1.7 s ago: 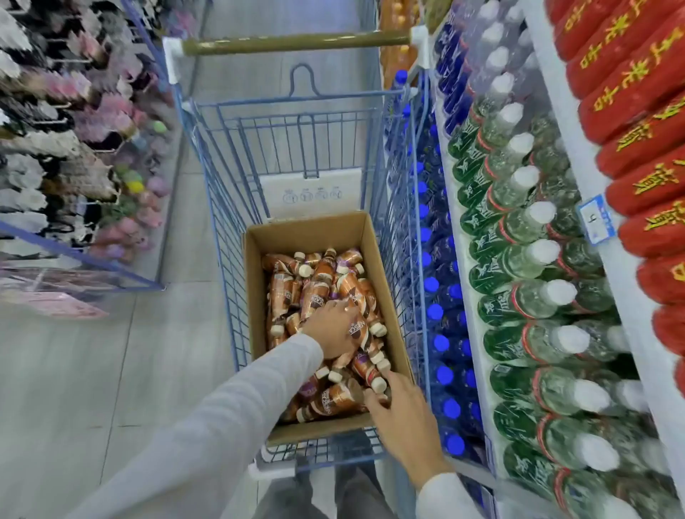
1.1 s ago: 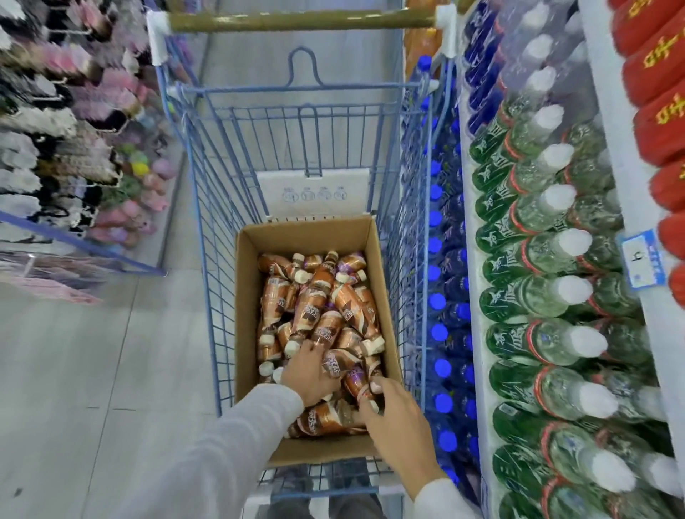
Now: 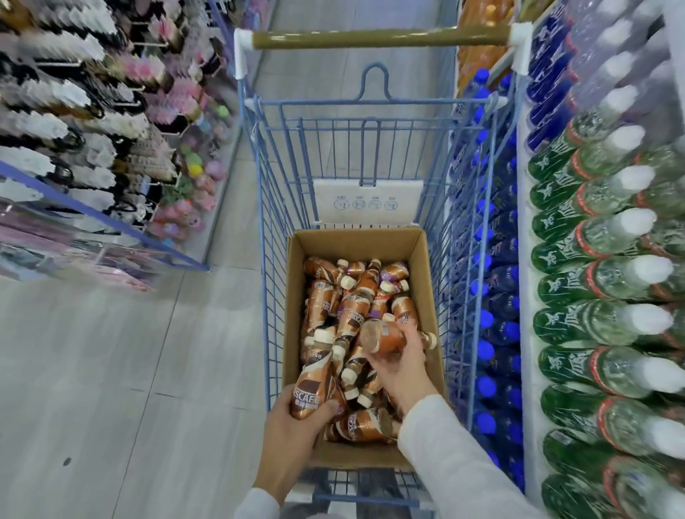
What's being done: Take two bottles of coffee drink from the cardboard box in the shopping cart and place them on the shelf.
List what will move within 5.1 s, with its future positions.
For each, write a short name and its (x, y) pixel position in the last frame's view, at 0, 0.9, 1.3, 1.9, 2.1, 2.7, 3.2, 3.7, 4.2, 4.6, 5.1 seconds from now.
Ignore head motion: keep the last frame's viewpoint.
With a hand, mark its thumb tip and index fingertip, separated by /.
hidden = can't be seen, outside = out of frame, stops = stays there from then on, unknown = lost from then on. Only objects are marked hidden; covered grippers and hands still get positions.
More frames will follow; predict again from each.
brown Nescafe coffee bottle: (314, 377) outside hidden hidden hidden hidden hidden hidden hidden hidden hidden
brown Nescafe coffee bottle: (391, 338) outside hidden hidden hidden hidden hidden hidden hidden hidden hidden
left hand: (338, 403)/(318, 389) outside unknown
right hand: (390, 325)/(382, 330) outside unknown

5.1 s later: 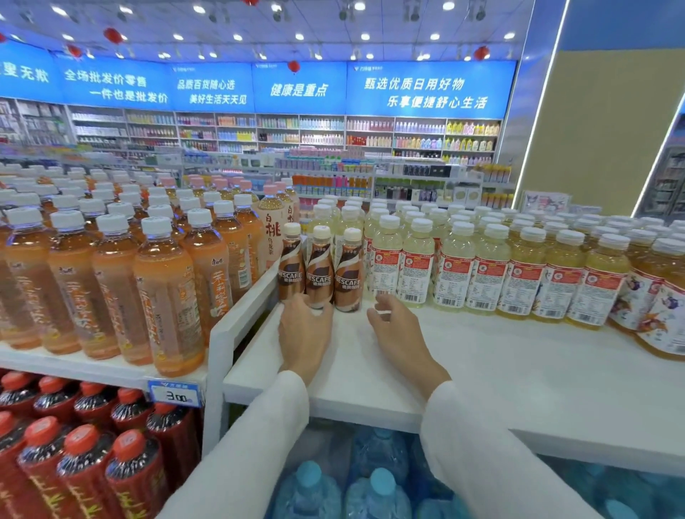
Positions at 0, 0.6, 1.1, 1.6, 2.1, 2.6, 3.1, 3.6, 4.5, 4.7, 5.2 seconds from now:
left hand: (327, 299)/(310, 295) outside unknown
right hand: (370, 309)/(378, 296) outside/(355, 508) outside outside unknown

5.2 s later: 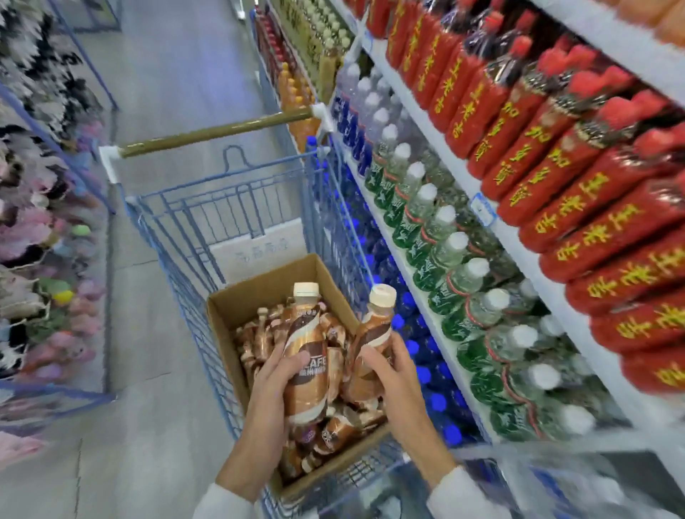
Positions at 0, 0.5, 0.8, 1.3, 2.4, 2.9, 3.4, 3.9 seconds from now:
brown Nescafe coffee bottle: (306, 355) outside outside hidden hidden hidden outside outside
brown Nescafe coffee bottle: (370, 345) outside hidden hidden hidden hidden hidden hidden
left hand: (310, 358)/(306, 336) outside unknown
right hand: (357, 350)/(365, 331) outside unknown

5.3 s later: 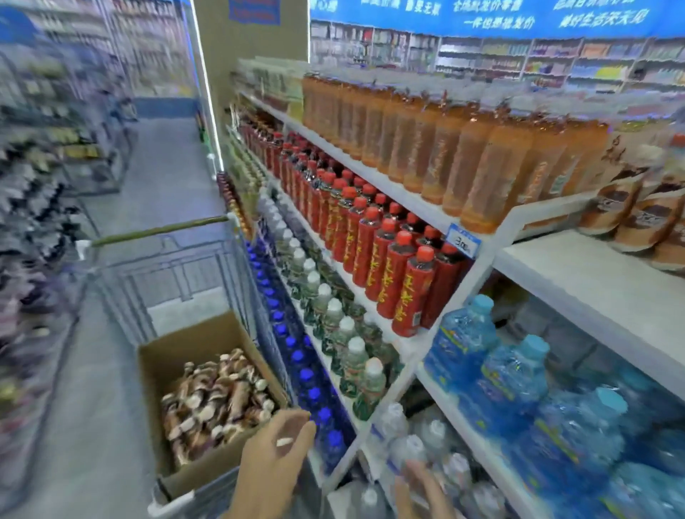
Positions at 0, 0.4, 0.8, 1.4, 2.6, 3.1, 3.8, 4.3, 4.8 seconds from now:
brown Nescafe coffee bottle: hidden (234, 400) (234, 400) (233, 391) (203, 429) (174, 438) (190, 353) (312, 331) (505, 397)
brown Nescafe coffee bottle: hidden (218, 400) (218, 400) (218, 400) (218, 400) (215, 404) (232, 327) (343, 343) (647, 509)
left hand: (309, 431)/(312, 428) (211, 451)/(210, 444) (171, 402)/(172, 398) (231, 368)/(238, 380) (212, 392)/(211, 412) (183, 404)/(173, 423) (185, 350)/(180, 347) (288, 342)/(306, 334) (509, 442)/(528, 418)
right hand: (383, 485)/(384, 466) (286, 460)/(287, 439) (236, 404)/(239, 400) (247, 374)/(247, 372) (225, 370)/(218, 363) (223, 404)/(210, 387) (221, 327)/(227, 322) (326, 334)/(338, 333) (654, 504)/(654, 502)

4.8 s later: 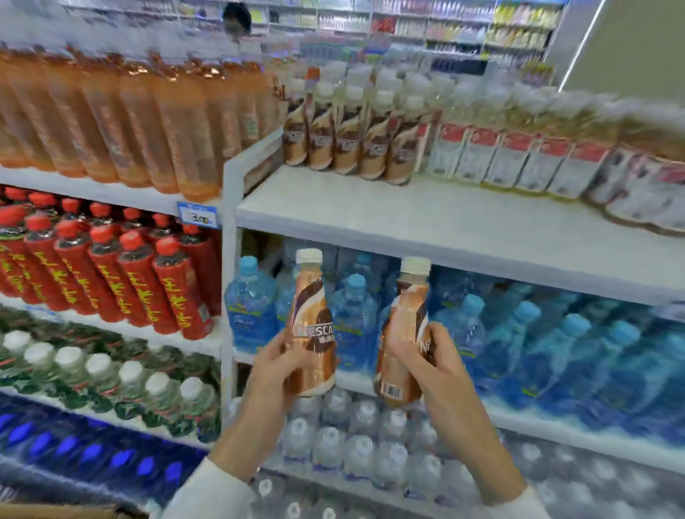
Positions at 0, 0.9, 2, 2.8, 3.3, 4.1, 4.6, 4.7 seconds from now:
brown Nescafe coffee bottle: (310, 324) (445, 185) (452, 182) (308, 135) (290, 124) (287, 126) stops
brown Nescafe coffee bottle: (404, 334) (511, 190) (501, 189) (340, 138) (318, 129) stops
left hand: (325, 361)/(329, 329) (453, 213)/(447, 190) (462, 217)/(438, 185) (319, 165)/(306, 153) (298, 154)/(281, 145) (295, 152)/(282, 157) (292, 167)/(271, 167) (287, 173)/(266, 172)
right hand: (404, 332)/(404, 328) (493, 196)/(512, 189) (470, 221)/(505, 202) (321, 167)/(347, 154) (302, 159)/(327, 152) (299, 158)/(328, 151) (306, 168)/(335, 159) (319, 174)/(343, 164)

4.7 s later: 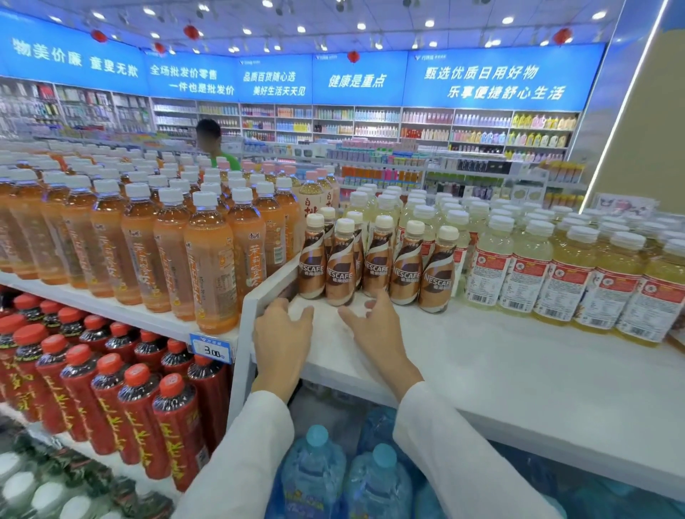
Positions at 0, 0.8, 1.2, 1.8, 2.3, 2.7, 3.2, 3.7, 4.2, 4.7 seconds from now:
left hand: (307, 304)/(286, 298) outside outside outside outside outside outside outside outside outside
right hand: (341, 306)/(368, 292) outside outside outside outside outside outside outside outside outside

